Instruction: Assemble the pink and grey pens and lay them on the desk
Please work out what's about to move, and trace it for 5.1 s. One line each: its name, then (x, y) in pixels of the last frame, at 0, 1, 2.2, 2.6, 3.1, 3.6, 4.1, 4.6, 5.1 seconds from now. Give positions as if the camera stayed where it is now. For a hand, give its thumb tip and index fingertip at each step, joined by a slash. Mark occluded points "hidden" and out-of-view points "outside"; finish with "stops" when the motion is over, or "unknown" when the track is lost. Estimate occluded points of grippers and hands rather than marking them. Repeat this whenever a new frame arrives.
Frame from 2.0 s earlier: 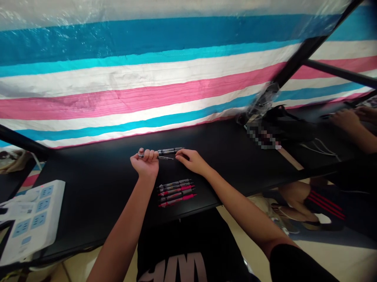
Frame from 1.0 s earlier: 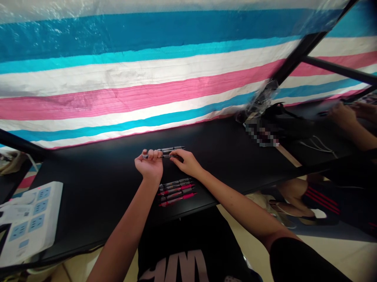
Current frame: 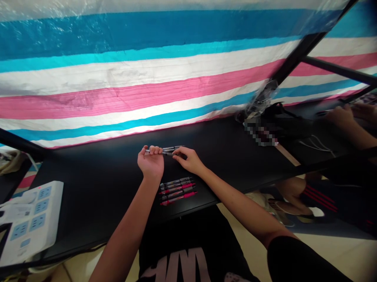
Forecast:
grey pen: (161, 153) (172, 153) (176, 151) stops
left hand: (146, 147)/(146, 149) (160, 154)/(160, 154) (186, 178)/(184, 179) (185, 175)/(182, 178) (183, 172)/(181, 174) (173, 149)/(173, 148) (169, 147)/(166, 156) (173, 151)/(171, 153) (171, 152)/(173, 150)
right hand: (173, 157)/(172, 156) (183, 151)/(183, 151) (245, 129)/(254, 122) (245, 129)/(253, 121) (246, 128)/(251, 125) (180, 140)/(180, 146) (178, 147)/(177, 142) (179, 147)/(179, 146) (179, 147)/(179, 145)

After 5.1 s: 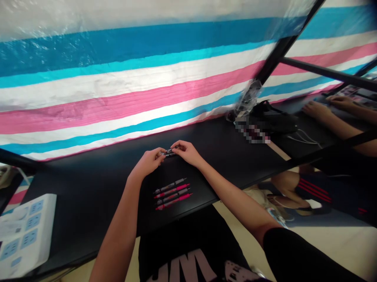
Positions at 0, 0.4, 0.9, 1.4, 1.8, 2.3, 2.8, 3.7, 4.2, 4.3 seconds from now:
right hand: (172, 151)/(172, 149) (170, 152)/(172, 148) (177, 143)/(178, 142) (173, 148)/(172, 147) (170, 152)/(169, 151) (178, 144)/(175, 141) (176, 144)/(174, 142) (182, 139)/(183, 139) (174, 149)/(173, 148) (174, 149)/(175, 149)

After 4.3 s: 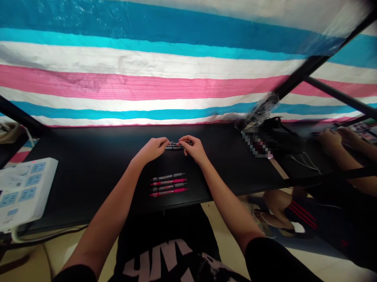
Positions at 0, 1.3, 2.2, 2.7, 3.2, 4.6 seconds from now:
right hand: (180, 141)/(180, 142) (180, 141)/(179, 142) (180, 141)/(179, 141) (177, 142)/(177, 141) (198, 130)/(192, 141) (182, 139)/(177, 143)

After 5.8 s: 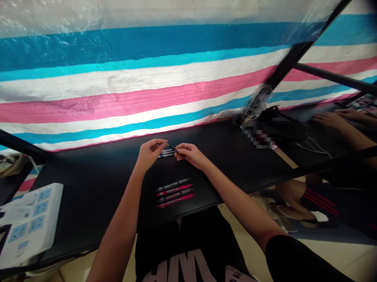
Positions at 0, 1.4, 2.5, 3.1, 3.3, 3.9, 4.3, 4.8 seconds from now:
grey pen: (173, 148) (178, 142) (172, 146) (173, 149) stops
left hand: (165, 144)/(167, 143) (152, 134)/(155, 138) (162, 149)/(166, 147) (167, 152)/(172, 149) (170, 154)/(174, 152) stops
right hand: (176, 150)/(176, 150) (183, 145)/(184, 142) (181, 148)/(181, 146) (178, 151)/(178, 148) (177, 151)/(177, 150) (180, 151)/(181, 150) (179, 151)/(181, 150) (180, 151)/(182, 153)

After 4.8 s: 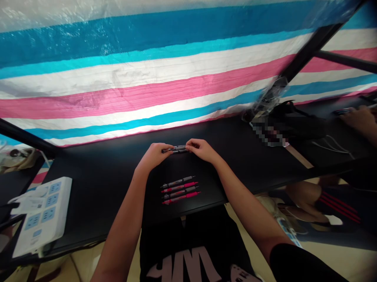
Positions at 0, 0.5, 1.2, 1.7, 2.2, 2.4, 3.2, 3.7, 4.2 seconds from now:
grey pen: (177, 147) (172, 141) (159, 146) (162, 146) (161, 147) (159, 145) (164, 145) (175, 140) (173, 155)
left hand: (172, 152)/(176, 149) (156, 130)/(160, 133) (142, 138)/(143, 141) (146, 139)/(148, 142) (144, 138)/(146, 141) (142, 139)/(144, 141) (145, 134)/(148, 137) (163, 133)/(166, 135) (163, 159)/(161, 157)
right hand: (185, 147)/(187, 149) (181, 148)/(184, 151) (186, 144)/(187, 148) (180, 150)/(178, 152) (186, 143)/(185, 147) (190, 139)/(189, 144) (181, 145)/(178, 147) (186, 143)/(185, 143) (186, 155)/(185, 154)

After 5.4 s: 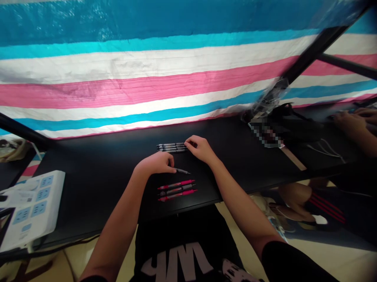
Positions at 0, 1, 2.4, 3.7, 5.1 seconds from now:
dark grey pen: (175, 169) (176, 144) (179, 142) stops
left hand: (174, 172)/(172, 170) (170, 149)/(170, 151) (169, 147)/(171, 149) (172, 147)/(174, 148) (170, 147)/(170, 152)
right hand: (185, 143)/(185, 146) (182, 144)/(183, 150) (194, 131)/(196, 131) (188, 138)/(187, 136) (188, 138)/(186, 137)

